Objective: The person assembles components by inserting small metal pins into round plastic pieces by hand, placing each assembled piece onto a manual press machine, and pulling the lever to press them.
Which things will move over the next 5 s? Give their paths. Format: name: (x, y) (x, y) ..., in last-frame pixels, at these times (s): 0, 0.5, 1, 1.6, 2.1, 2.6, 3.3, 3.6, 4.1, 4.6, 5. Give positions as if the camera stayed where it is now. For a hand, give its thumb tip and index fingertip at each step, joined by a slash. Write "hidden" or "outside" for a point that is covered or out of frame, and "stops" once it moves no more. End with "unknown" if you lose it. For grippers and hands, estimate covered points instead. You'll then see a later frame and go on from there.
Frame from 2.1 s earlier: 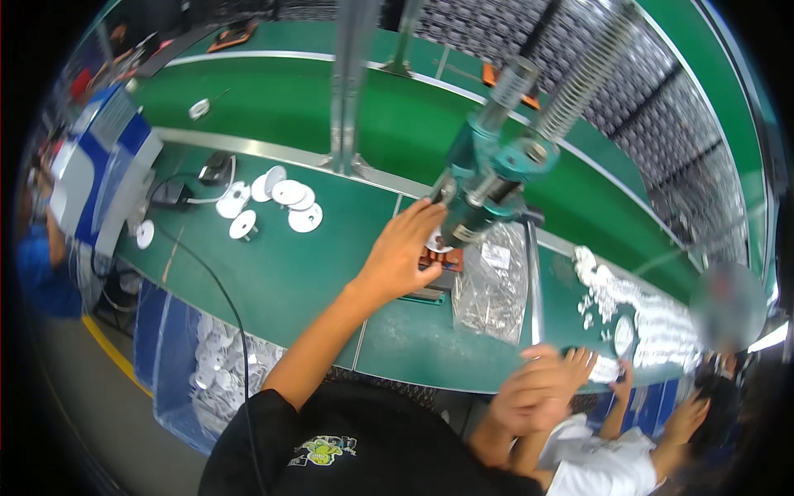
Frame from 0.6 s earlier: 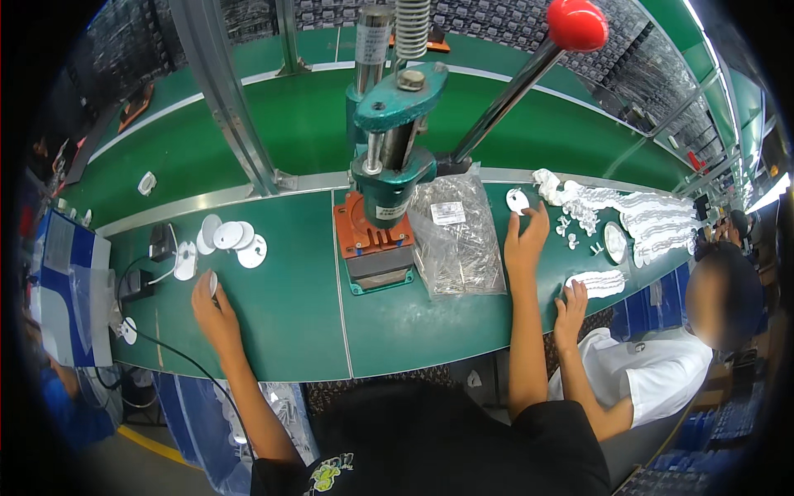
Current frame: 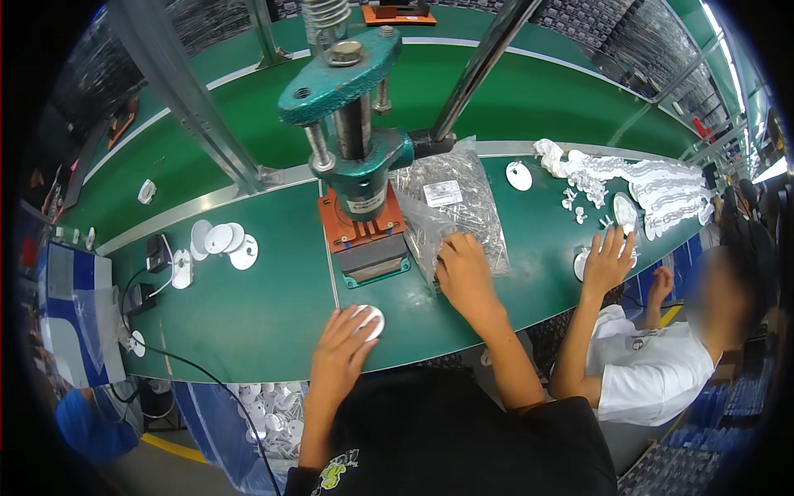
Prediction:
press lever with red ball knob: (486, 56) (486, 56) (486, 56) (486, 56) (486, 56) (486, 56) (484, 228) (526, 145) (488, 43) stops
round white plastic disc: (370, 322) (381, 317) (379, 318) (375, 322) (368, 304) (353, 208) (359, 204) (365, 209) (364, 302) (525, 173) (521, 177)
small metal pins: (440, 254) (418, 299) (391, 324) (385, 318) hidden hidden hidden hidden hidden hidden hidden
left hand: (368, 341)/(369, 319) (396, 336)/(388, 309) (400, 337)/(392, 307) (394, 337)/(386, 306) (387, 321)/(377, 300) (383, 235)/(361, 203) (373, 230)/(358, 196) (380, 225)/(361, 195) (349, 299)/(368, 286) (268, 277)/(242, 255) (268, 285)/(248, 265)
right hand: (433, 263)/(437, 254) (425, 311)/(417, 291) (398, 328)/(400, 317) (387, 347)/(386, 321) (404, 341)/(406, 316) (404, 319)/(412, 293) (582, 362)/(523, 343) (629, 235)/(625, 128) (369, 317)/(373, 304) (512, 176)/(533, 170) (510, 182)/(526, 174)

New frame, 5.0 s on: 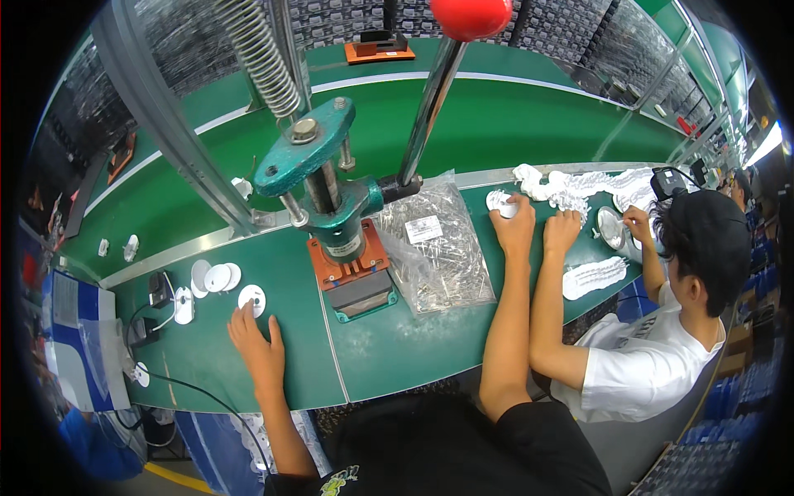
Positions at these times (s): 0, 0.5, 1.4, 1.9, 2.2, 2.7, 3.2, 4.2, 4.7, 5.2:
round white plastic disc: (506, 206) (486, 210) stops
round white plastic disc: (252, 301) (252, 302) (244, 296) (309, 355) (353, 358) (360, 358) (360, 358) (329, 339) (355, 292) (344, 244)
small metal pins: hidden hidden hidden (422, 295) (399, 336) (369, 340) (367, 342) (336, 342) hidden hidden
left hand: (268, 321)/(248, 303) (267, 322)/(251, 303) (246, 302)/(239, 299) (285, 342)/(298, 346) (335, 340)/(341, 346) (359, 342)/(358, 349) (357, 341)/(358, 349) (351, 352)/(328, 331) (368, 312)/(363, 291) (374, 272)/(348, 244)
right hand: (496, 211)/(512, 201) (475, 216)/(492, 203) (414, 288)/(418, 284) (426, 306)/(429, 299) (404, 337)/(397, 326) (380, 342)/(382, 337) (378, 344)/(380, 339) (376, 356)/(373, 325) (378, 347)/(372, 338) (379, 337)/(374, 327)

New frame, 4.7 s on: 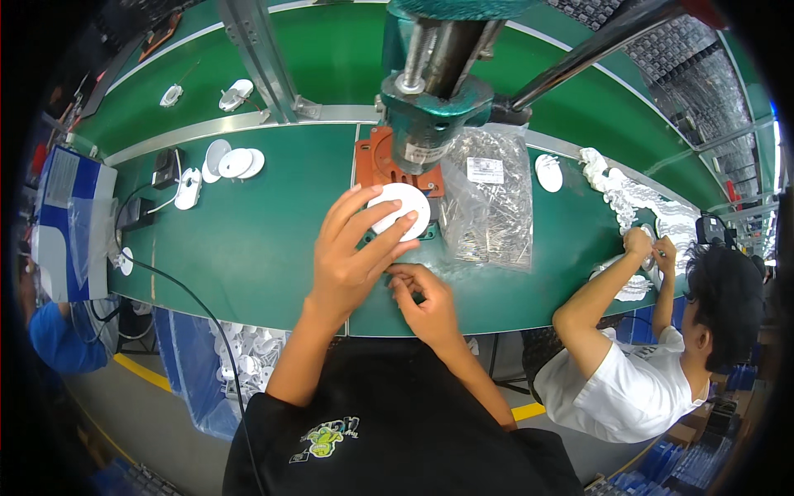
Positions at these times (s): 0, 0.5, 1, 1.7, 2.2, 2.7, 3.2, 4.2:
press lever with red ball knob: (600, 45) (600, 45) (605, 87) (599, 48) stops
round white plastic disc: (399, 212) (402, 155) (410, 156) (407, 197) (495, 243) (574, 183) (565, 180) (553, 181)
left hand: (403, 239)/(409, 214) (421, 197)/(403, 158) (417, 186)/(406, 145) (416, 221)/(383, 158) (413, 316)/(431, 248) outside outside (226, 179)/(234, 151)
right hand: (394, 280)/(391, 268) (404, 271)/(403, 257) unknown

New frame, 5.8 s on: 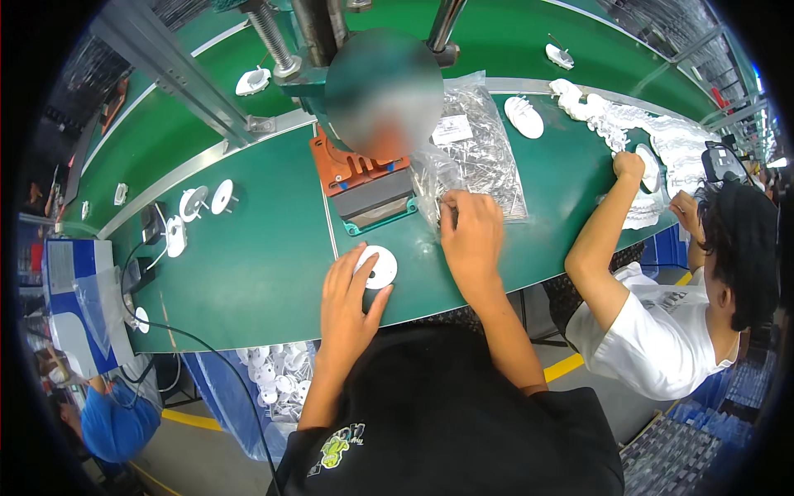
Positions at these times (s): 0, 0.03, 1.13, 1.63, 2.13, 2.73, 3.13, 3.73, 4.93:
press lever with red ball knob: (449, 15) (449, 15) (449, 15) (449, 15) (449, 15) (449, 15) (449, 15) (507, 163) outside
round white plastic disc: (376, 267) (377, 265) (383, 265) (382, 266) (383, 262) (355, 142) (365, 145) (374, 141) (541, 115)
small metal pins: (444, 202) (446, 201) (392, 269) (392, 270) (384, 276) hidden hidden hidden hidden
left hand: (386, 289)/(375, 257) (385, 288)/(375, 256) (398, 288)/(386, 259) (397, 287)/(387, 260) (395, 289)/(387, 260) (378, 179)/(366, 155) (399, 167)/(369, 120) (385, 168)/(365, 119) (238, 212)/(224, 191)
right hand: (448, 210)/(452, 199) (447, 210)/(452, 199) (399, 275)/(397, 262) (399, 275)/(398, 264) (392, 290)/(390, 273) (428, 264)/(429, 259) (590, 26)/outside (592, 291)/(539, 305) (523, 119)/(555, 105)

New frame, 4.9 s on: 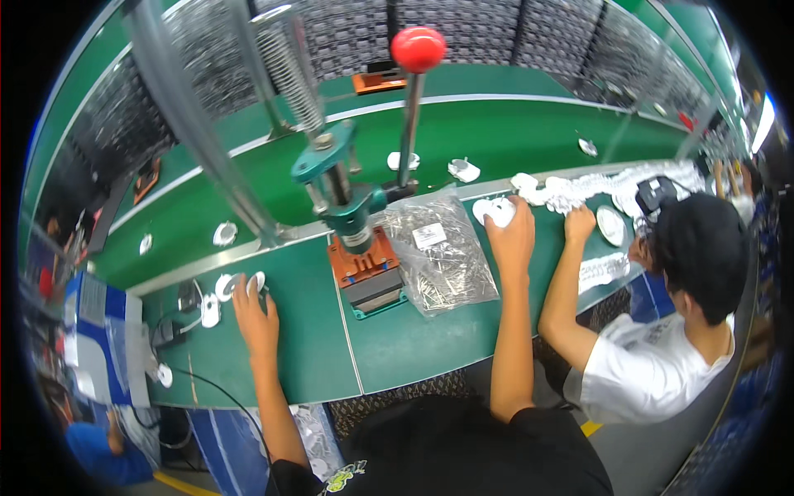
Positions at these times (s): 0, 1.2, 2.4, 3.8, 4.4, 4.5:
round white plastic disc: (257, 284) (282, 306) (358, 335) (385, 337) stops
small metal pins: hidden (436, 294) (431, 290) (390, 341) stops
left hand: (267, 299)/(257, 280) (286, 314)/(283, 302) (363, 353)/(361, 341) (393, 358)/(386, 340) (392, 356)/(379, 329) (392, 356)/(379, 329)
right hand: (488, 219)/(511, 202) (436, 296)/(443, 285) (436, 297)/(434, 289) (400, 342)/(397, 336) (392, 346)/(390, 338) (389, 348)/(389, 338)

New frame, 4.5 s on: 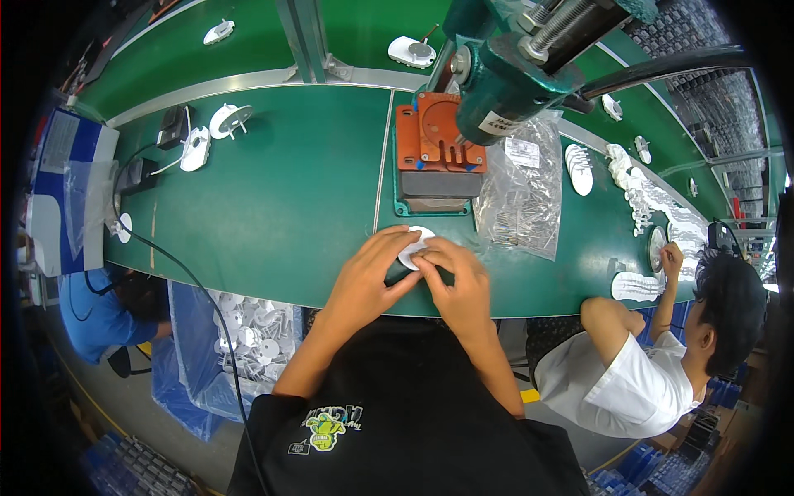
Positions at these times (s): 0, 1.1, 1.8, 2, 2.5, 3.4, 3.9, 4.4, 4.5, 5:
press lever with red ball knob: (665, 63) (665, 63) (606, 221) (625, 230) (700, 67) stops
round white plastic disc: (417, 247) (441, 128) (448, 139) (446, 139) (452, 136) (408, 246) (478, 236) (574, 188) stops
left hand: (416, 273)/(416, 235) (463, 170)/(452, 126) (441, 169)/(448, 111) (445, 170)/(443, 112) (444, 160)/(446, 105) (408, 254)/(413, 243) (397, 255)/(402, 243) (232, 133)/(210, 112) (229, 128)/(203, 107) (255, 121)/(242, 109)
right hand: (418, 263)/(423, 251) (444, 260)/(446, 251) (642, 352)/(586, 342) (661, 341)/(595, 334) (569, 160)/(599, 128) (405, 266)/(425, 255) (467, 248)/(503, 225) (562, 186)/(585, 180) (562, 184)/(584, 179) (560, 178)/(585, 179)

